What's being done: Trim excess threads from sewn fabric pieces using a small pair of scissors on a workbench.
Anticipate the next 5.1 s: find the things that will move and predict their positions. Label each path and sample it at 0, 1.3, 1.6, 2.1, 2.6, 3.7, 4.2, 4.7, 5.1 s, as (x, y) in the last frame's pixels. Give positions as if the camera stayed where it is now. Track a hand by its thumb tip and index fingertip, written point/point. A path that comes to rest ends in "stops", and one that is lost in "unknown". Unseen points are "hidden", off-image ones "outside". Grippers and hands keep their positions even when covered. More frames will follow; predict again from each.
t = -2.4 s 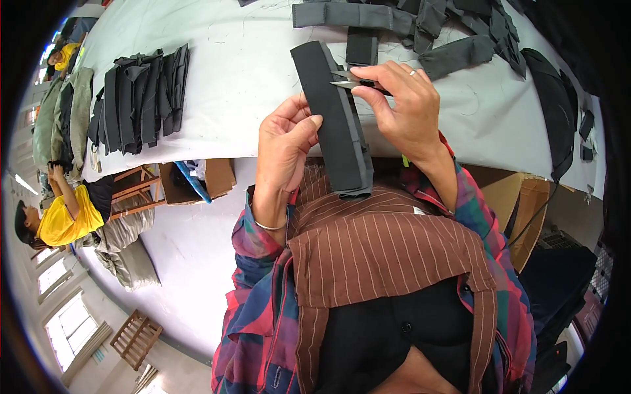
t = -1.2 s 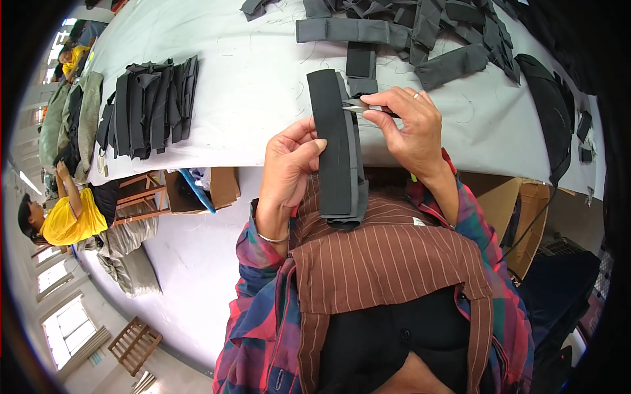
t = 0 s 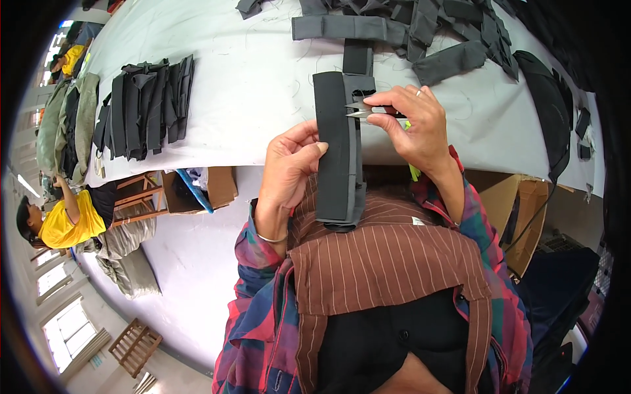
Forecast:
dark grey sewn fabric strip: (339, 150) (302, 114) (301, 116) (295, 119) (295, 122) (317, 143) (332, 153) (338, 164) (341, 185)
small thread scissors with green cord: (373, 110) (356, 133) (358, 136) (377, 120) (347, 124) (380, 107) (378, 82) (369, 92) (390, 121)
left hand: (324, 144)/(330, 123) (308, 120)/(295, 109) (310, 124)/(296, 111) (303, 133)/(289, 113) (324, 147)/(292, 115) (322, 136)/(292, 93) (333, 147)/(311, 98) (342, 160)/(323, 109) (326, 166)/(339, 166)
right hand: (371, 118)/(372, 104) (359, 135)/(367, 132) (358, 137)/(365, 135) (371, 123)/(374, 116) (340, 132)/(345, 126) (373, 109)/(369, 94) (372, 84)/(370, 74) (374, 95)/(368, 84) (386, 124)/(381, 110)

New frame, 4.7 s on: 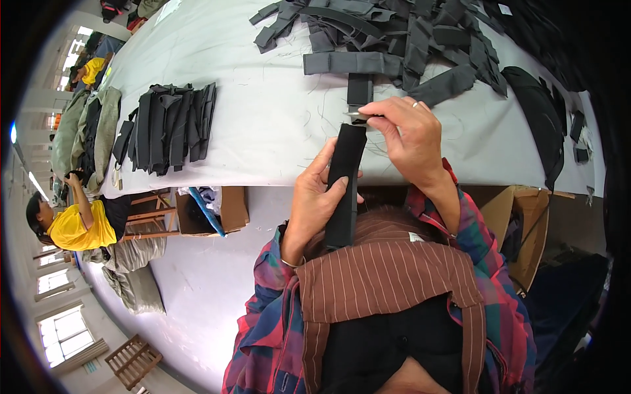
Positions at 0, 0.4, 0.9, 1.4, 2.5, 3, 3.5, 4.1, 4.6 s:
dark grey sewn fabric strip: (344, 183) (347, 202) (359, 196) (360, 189) (361, 178) (358, 174) (357, 174) (352, 168) (337, 153)
small thread scissors with green cord: (369, 117) (388, 142) (390, 169) (383, 143) (386, 147) (378, 166) (377, 167) (360, 167) (380, 169)
left hand: (348, 180)/(331, 135) (334, 184)/(345, 185) (362, 199)/(359, 160) (364, 191)/(352, 140) (362, 185)/(356, 151) (361, 186)/(355, 137) (362, 189)/(359, 141) (357, 182)/(361, 141) (338, 151)/(330, 120)
right hand: (373, 120)/(367, 111) (384, 145)/(380, 133) (383, 178)/(380, 158) (374, 145)/(372, 141) (377, 147)/(372, 140) (376, 168)/(373, 160) (374, 170)/(376, 165) (367, 172)/(371, 165) (376, 172)/(379, 165)

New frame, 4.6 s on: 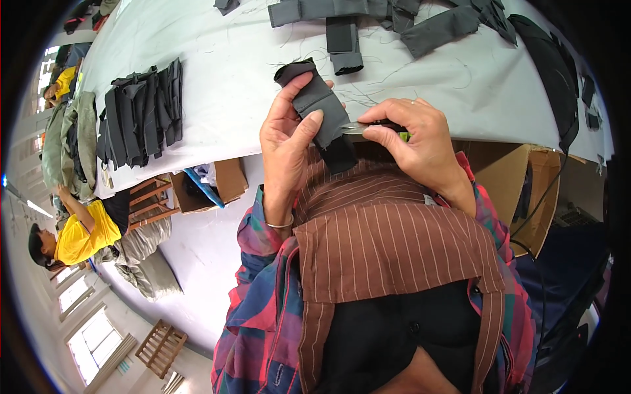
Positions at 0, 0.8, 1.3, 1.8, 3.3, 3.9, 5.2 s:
dark grey sewn fabric strip: (319, 112) (325, 113) (324, 112) (324, 111) (322, 133) (332, 129) (360, 126)
small thread scissors with green cord: (373, 128) (364, 140) (361, 139) (362, 138) (366, 117) (389, 100) (378, 80)
left hand: (320, 111)/(307, 75) (323, 111)/(312, 75) (322, 109)/(311, 76) (323, 110)/(312, 78) (315, 139)/(320, 95) (326, 125)/(336, 98) (355, 126)/(360, 130)
right hand: (369, 131)/(372, 123) (361, 142)/(370, 138) (355, 142)/(368, 137) (358, 142)/(368, 136) (358, 120)/(361, 112) (372, 109)/(376, 84) (367, 83)/(369, 74)

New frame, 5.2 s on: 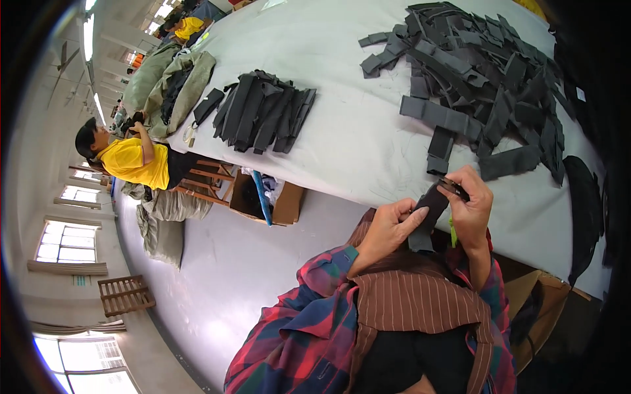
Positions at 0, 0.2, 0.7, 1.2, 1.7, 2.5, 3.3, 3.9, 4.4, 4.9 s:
dark grey sewn fabric strip: (428, 215) (426, 206) (411, 199) (419, 202) (421, 204) (404, 205) (415, 202) (410, 205) stops
small thread scissors with green cord: (454, 188) (452, 189) (431, 206) (443, 204) (444, 209) (436, 187) stops
left hand: (424, 214)/(425, 218) (422, 197)/(419, 210) (404, 188)/(412, 201) (419, 180)/(420, 196) (417, 189)/(415, 202) (395, 182)/(401, 190) (412, 184)/(420, 189) (406, 179)/(417, 189) (407, 185)/(416, 189) (407, 186)/(413, 189)
right hand: (445, 187)/(450, 182) (443, 188)/(445, 179) (421, 205)/(418, 195) (433, 205)/(429, 194) (435, 208)/(429, 200) (433, 191)/(434, 178) (434, 196)/(442, 186) (430, 197)/(438, 185) (432, 195)/(439, 185) (437, 195)/(441, 189)

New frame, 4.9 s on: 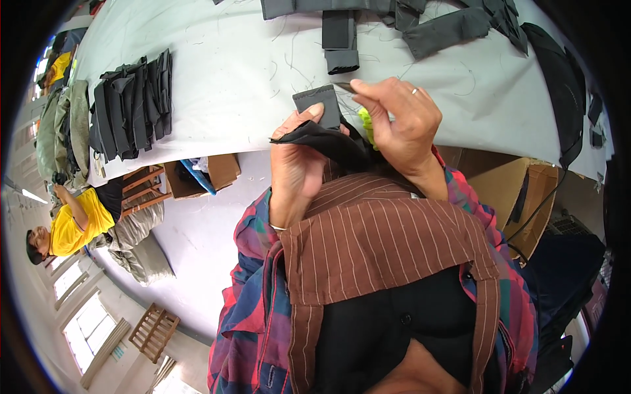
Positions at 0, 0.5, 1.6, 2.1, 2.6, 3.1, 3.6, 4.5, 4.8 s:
dark grey sewn fabric strip: (321, 126) (325, 129) (326, 138) (311, 112) (308, 110) (300, 107) (297, 107) (310, 99) (315, 104)
small thread scissors with green cord: (357, 93) (345, 98) (344, 104) (376, 104) (353, 124) (367, 115) (378, 108) (345, 149) (346, 97)
left hand: (308, 105)/(320, 103) (317, 110)/(325, 112) (322, 123)/(330, 123) (317, 127)/(313, 109) (324, 124)/(316, 115) (318, 121)/(303, 119) (312, 122)/(298, 116) (296, 117)/(296, 100) (308, 124)/(302, 106)
right hand: (357, 99)/(358, 90) (351, 103)/(349, 93) (353, 112)/(350, 101) (371, 114)/(364, 97) (348, 131)/(348, 117) (361, 122)/(361, 110) (358, 116)/(358, 99) (346, 143)/(333, 138) (342, 104)/(346, 93)

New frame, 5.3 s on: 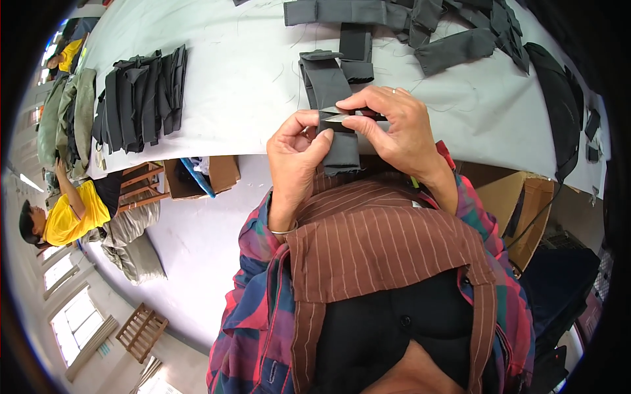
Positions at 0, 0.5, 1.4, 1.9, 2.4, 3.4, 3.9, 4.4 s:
dark grey sewn fabric strip: (332, 113) (246, 87) (320, 107) (342, 97) (331, 103) (344, 107) (343, 108) (380, 102)
small thread scissors with green cord: (351, 114) (394, 79) (361, 99) (369, 90) (368, 86) (394, 126) (394, 126) (427, 117)
left hand: (329, 134)/(326, 119) (283, 129)/(276, 124) (321, 106)/(311, 84) (333, 86)/(313, 67) (341, 93)/(325, 82) (355, 104)/(344, 85) (359, 107)/(344, 92) (397, 126)/(358, 120)
right hand: (346, 122)/(350, 112) (390, 81)/(384, 76) (344, 113)/(335, 81) (352, 100)/(346, 78) (357, 98)/(350, 79) (396, 128)/(392, 118) (396, 128)/(393, 119) (420, 117)/(410, 105)

